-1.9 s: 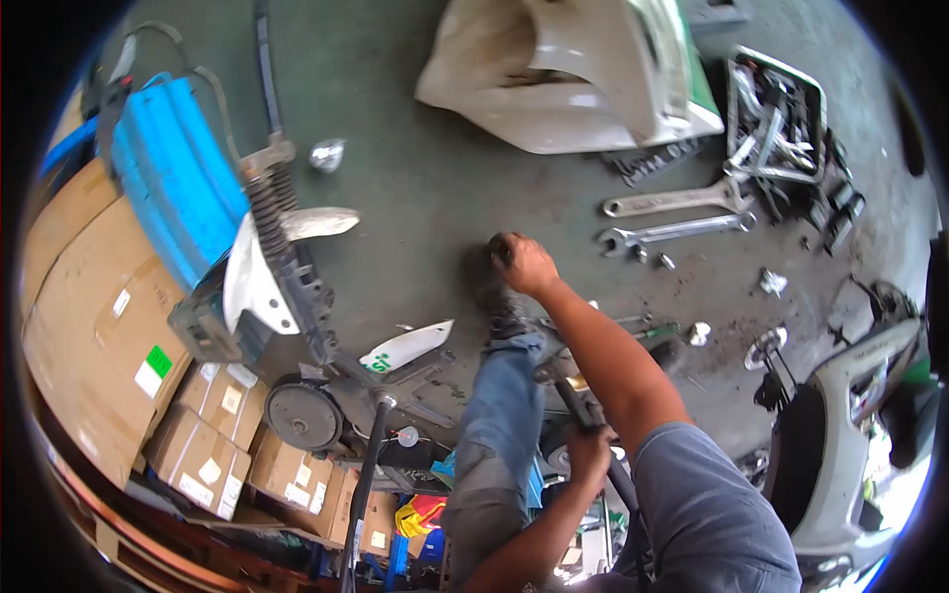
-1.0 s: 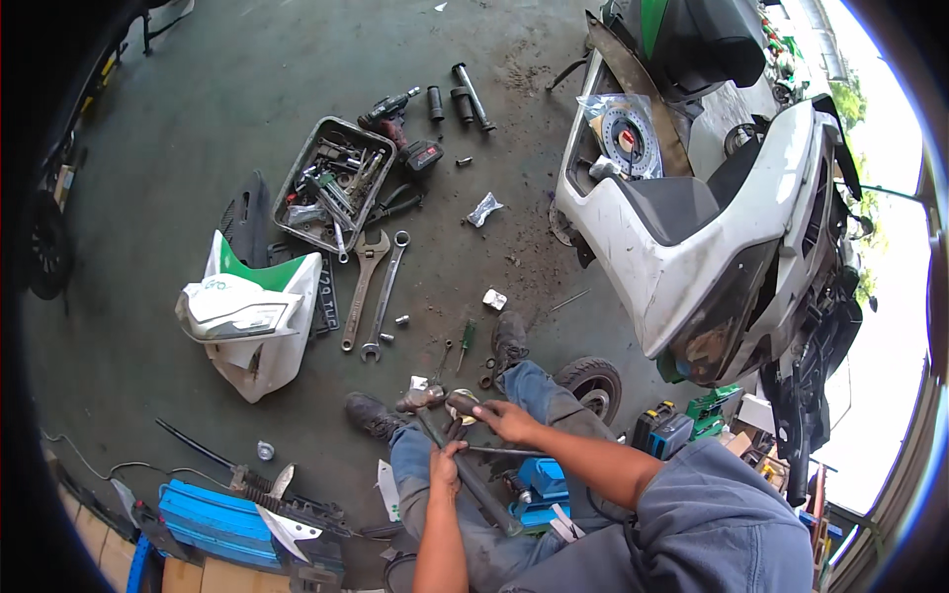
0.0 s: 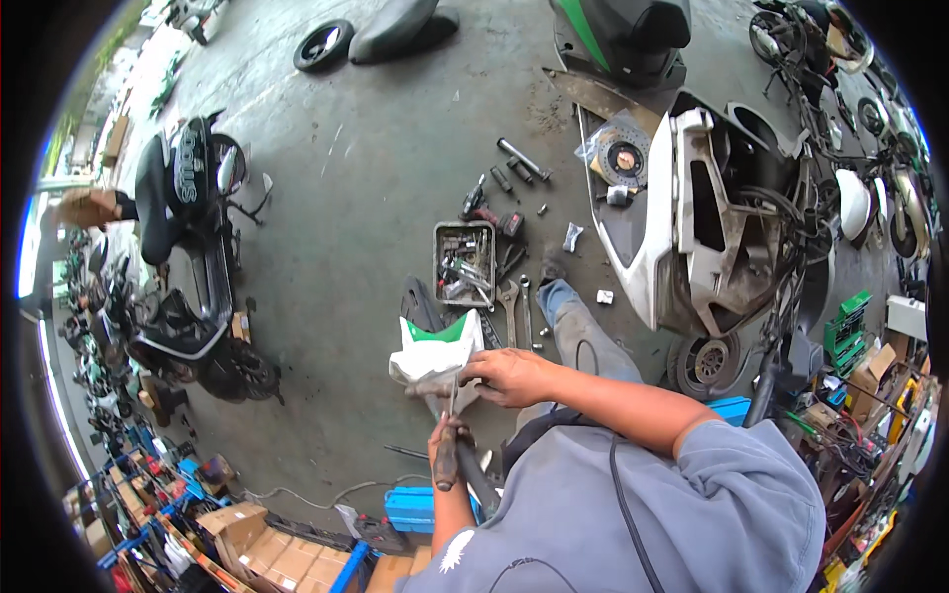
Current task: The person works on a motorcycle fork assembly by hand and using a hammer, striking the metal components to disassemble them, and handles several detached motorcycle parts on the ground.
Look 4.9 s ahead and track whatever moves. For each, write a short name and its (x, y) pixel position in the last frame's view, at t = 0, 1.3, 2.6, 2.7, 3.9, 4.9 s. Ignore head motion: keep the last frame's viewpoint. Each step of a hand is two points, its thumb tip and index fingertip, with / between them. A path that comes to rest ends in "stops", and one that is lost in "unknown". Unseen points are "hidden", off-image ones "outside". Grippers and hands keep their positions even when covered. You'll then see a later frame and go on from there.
ball-peen hammer with dark handle: (464, 449) (385, 75) (495, 142) (495, 143) (459, 134) (491, 99)
large screwdriver with thick brown handle: (448, 442) (385, 72) (514, 140) (513, 142) (460, 132) (480, 107)
black and red cordless impact wrench: (489, 212) (489, 212) (489, 212) (489, 212) (485, 205) (488, 142)
left hand: (438, 412)/(446, 414) (411, 81)/(407, 80) (527, 147)/(530, 154) (530, 148)/(531, 156) (477, 144)/(472, 142) (500, 107)/(500, 103)
right hand: (482, 392)/(466, 379) (461, 203)/(463, 213) (618, 163)/(636, 158) (616, 161)/(637, 158) (479, 204)/(486, 195) (482, 137)/(493, 140)

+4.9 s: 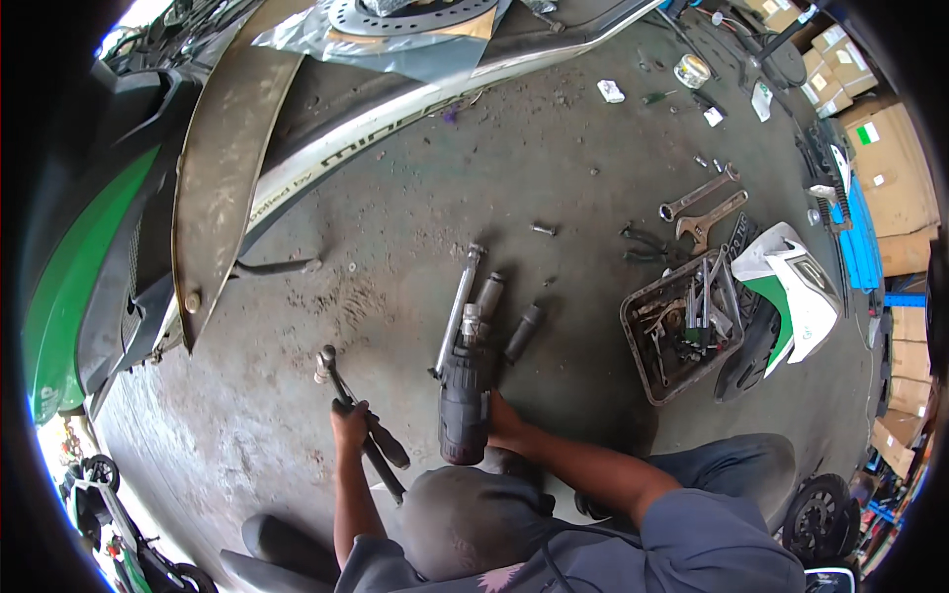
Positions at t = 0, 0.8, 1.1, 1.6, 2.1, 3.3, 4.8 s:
ball-peen hammer with dark handle: (357, 423) (361, 349) stops
small green-handled screwdriver: (657, 98) (657, 98) (657, 98) (657, 98) (657, 98) (657, 98) (691, 186)
small dark spanner: (690, 106) (690, 106) (690, 106) (690, 106) (690, 106) (690, 106) (724, 160)
left hand: (364, 401)/(356, 404) (331, 327)/(323, 315) (473, 59)/(488, 29) (504, 26)/(499, 7) (507, 10)/(514, 2) (496, 55)/outside (485, 66)/outside
right hand: (460, 413)/(449, 387) (532, 271)/(539, 258) (600, 223)/(610, 211) (568, 215)/(567, 217) (528, 205)/(521, 212) (703, 178)/(714, 165) (701, 194)/(704, 196)

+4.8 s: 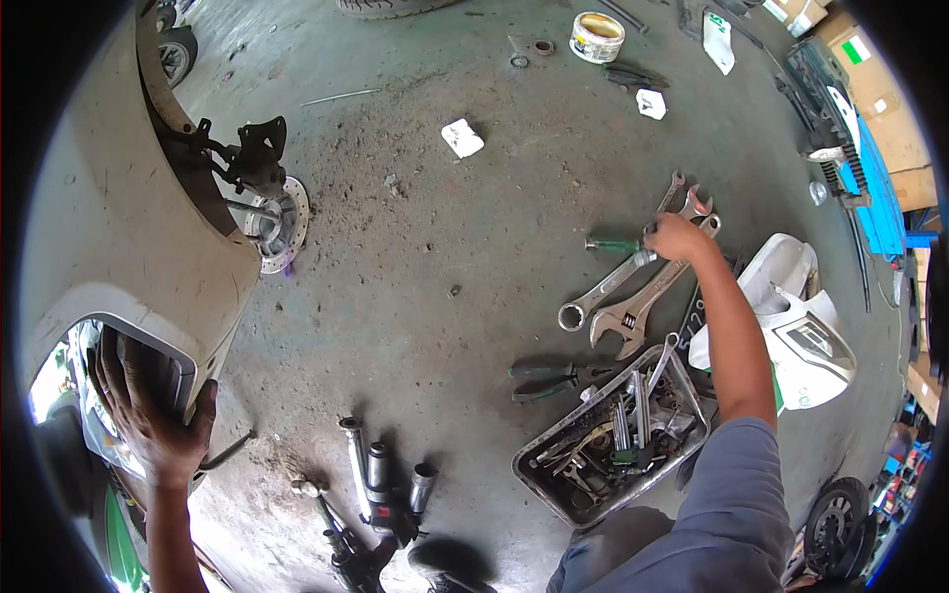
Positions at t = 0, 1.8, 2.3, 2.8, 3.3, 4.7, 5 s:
ball-peen hammer with dark handle: (305, 488) (305, 488) (305, 488) (305, 488) (305, 488) (355, 505) (363, 565)
large screwdriver with thick brown handle: hidden hidden hidden hidden outside hidden (379, 579)
black and red cordless impact wrench: (371, 551) (371, 551) (367, 553) (333, 586) outside outside outside
small green-handled screwdriver: (621, 245) (596, 261) stops
left hand: (192, 381)/(119, 332) (194, 440)/(120, 410) (380, 580)/(325, 536) outside/(289, 566) outside outside outside
right hand: (648, 237)/(655, 232) (676, 361)/(667, 341) (685, 337)/(678, 311) (709, 403)/(714, 387) (679, 388)/(675, 363) (360, 526)/(366, 512) (361, 579)/(367, 579)

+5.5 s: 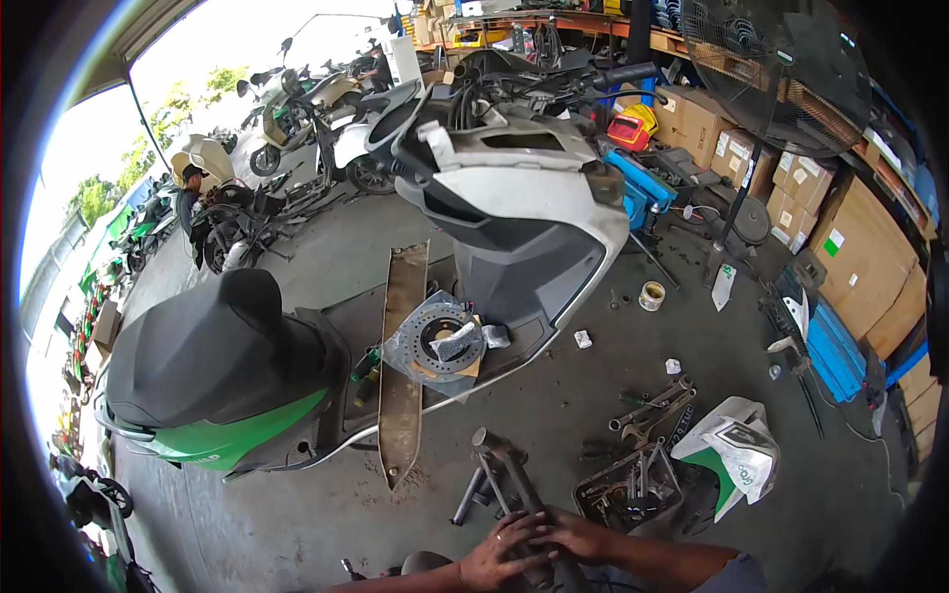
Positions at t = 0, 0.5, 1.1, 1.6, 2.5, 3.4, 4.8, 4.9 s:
ball-peen hammer with dark handle: (529, 501) hidden (892, 249) (753, 192) (767, 241) (827, 263) (707, 212) (700, 209)
large screwdriver with thick brown handle: (507, 514) (801, 452) (640, 176) (535, 206) (534, 191) stops
left hand: (535, 570)/(552, 546) (842, 538)/(889, 458) (722, 219)/(688, 205) (612, 204)/(595, 194) (608, 196)/(600, 184) (605, 199)/(583, 175) (573, 178)/(572, 163) (576, 182)/(581, 161)

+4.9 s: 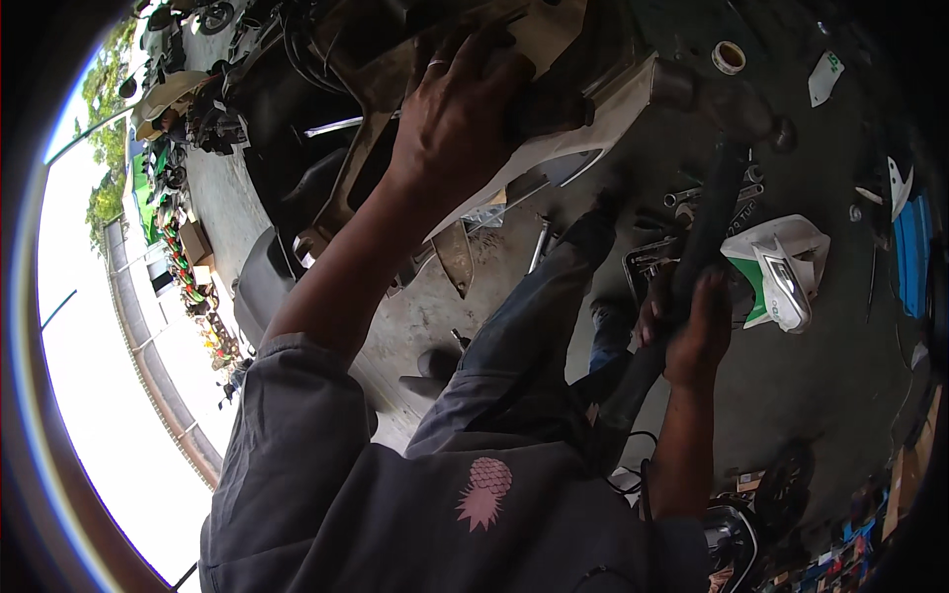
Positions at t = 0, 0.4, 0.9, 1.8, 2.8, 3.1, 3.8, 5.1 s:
ball-peen hammer with dark handle: (694, 259) (681, 301) (618, 303) (658, 324) (653, 314) (651, 318) (618, 301) (641, 319)
large screwdriver with thick brown handle: (467, 114) (455, 111) (449, 109) (450, 110) (453, 113) (451, 124) (447, 107) (447, 104)
left hand: (525, 108)/(526, 69) (530, 110)/(532, 60) (543, 143)/(527, 40) (516, 127)/(530, 50) (514, 118)/(517, 50) (519, 131)/(533, 74) (497, 117)/(524, 59) (514, 134)/(525, 61)
right hand: (712, 271)/(674, 263) (720, 307)/(671, 301) (651, 285)/(611, 300) (672, 324)/(635, 330) (665, 315)/(629, 321) (665, 318)/(626, 321) (641, 281)/(601, 290) (665, 311)/(623, 320)

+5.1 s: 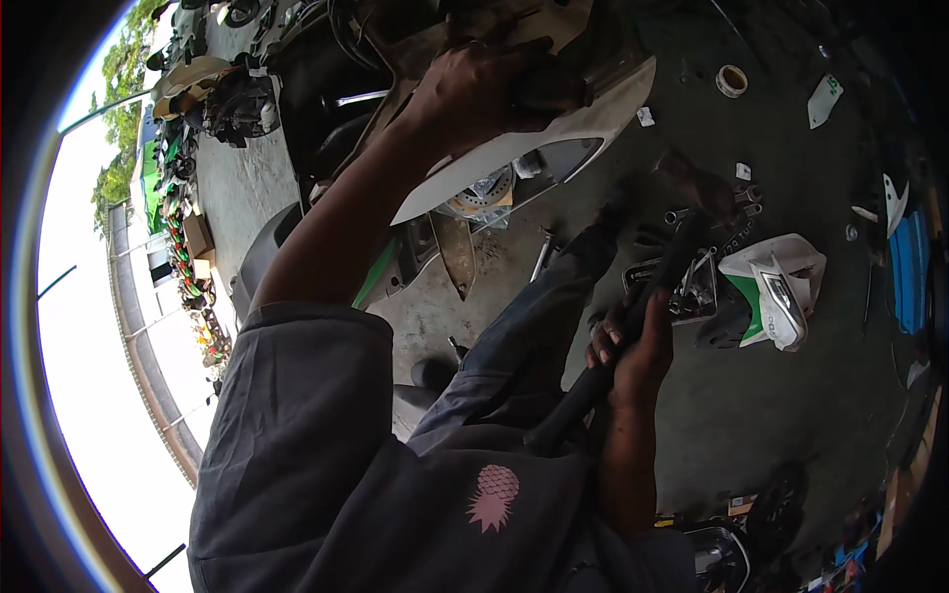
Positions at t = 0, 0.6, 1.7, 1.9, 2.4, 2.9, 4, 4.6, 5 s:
ball-peen hammer with dark handle: (645, 296) (647, 298) (642, 281) (623, 246) (589, 262) (675, 296) (651, 288) (648, 228) (619, 234)
large screwdriver with thick brown handle: (474, 89) (464, 82) (470, 85) (467, 80) (461, 75) (457, 78) (469, 85) (464, 72) (456, 61)
left hand: (532, 121)/(546, 57) (532, 104)/(536, 51) (539, 100)/(540, 38) (540, 105)/(536, 36) (533, 130)/(521, 28) (545, 87)/(521, 30) (548, 102)/(530, 52) (525, 86)/(532, 35) (526, 76)/(539, 30)
right hand: (669, 288)/(628, 299) (671, 292)/(634, 301) (666, 262)/(625, 273) (646, 229)/(606, 248) (704, 286)/(660, 292) (701, 277)/(660, 287) (669, 279)/(631, 293) (692, 215)/(646, 235) (725, 254)/(673, 262)

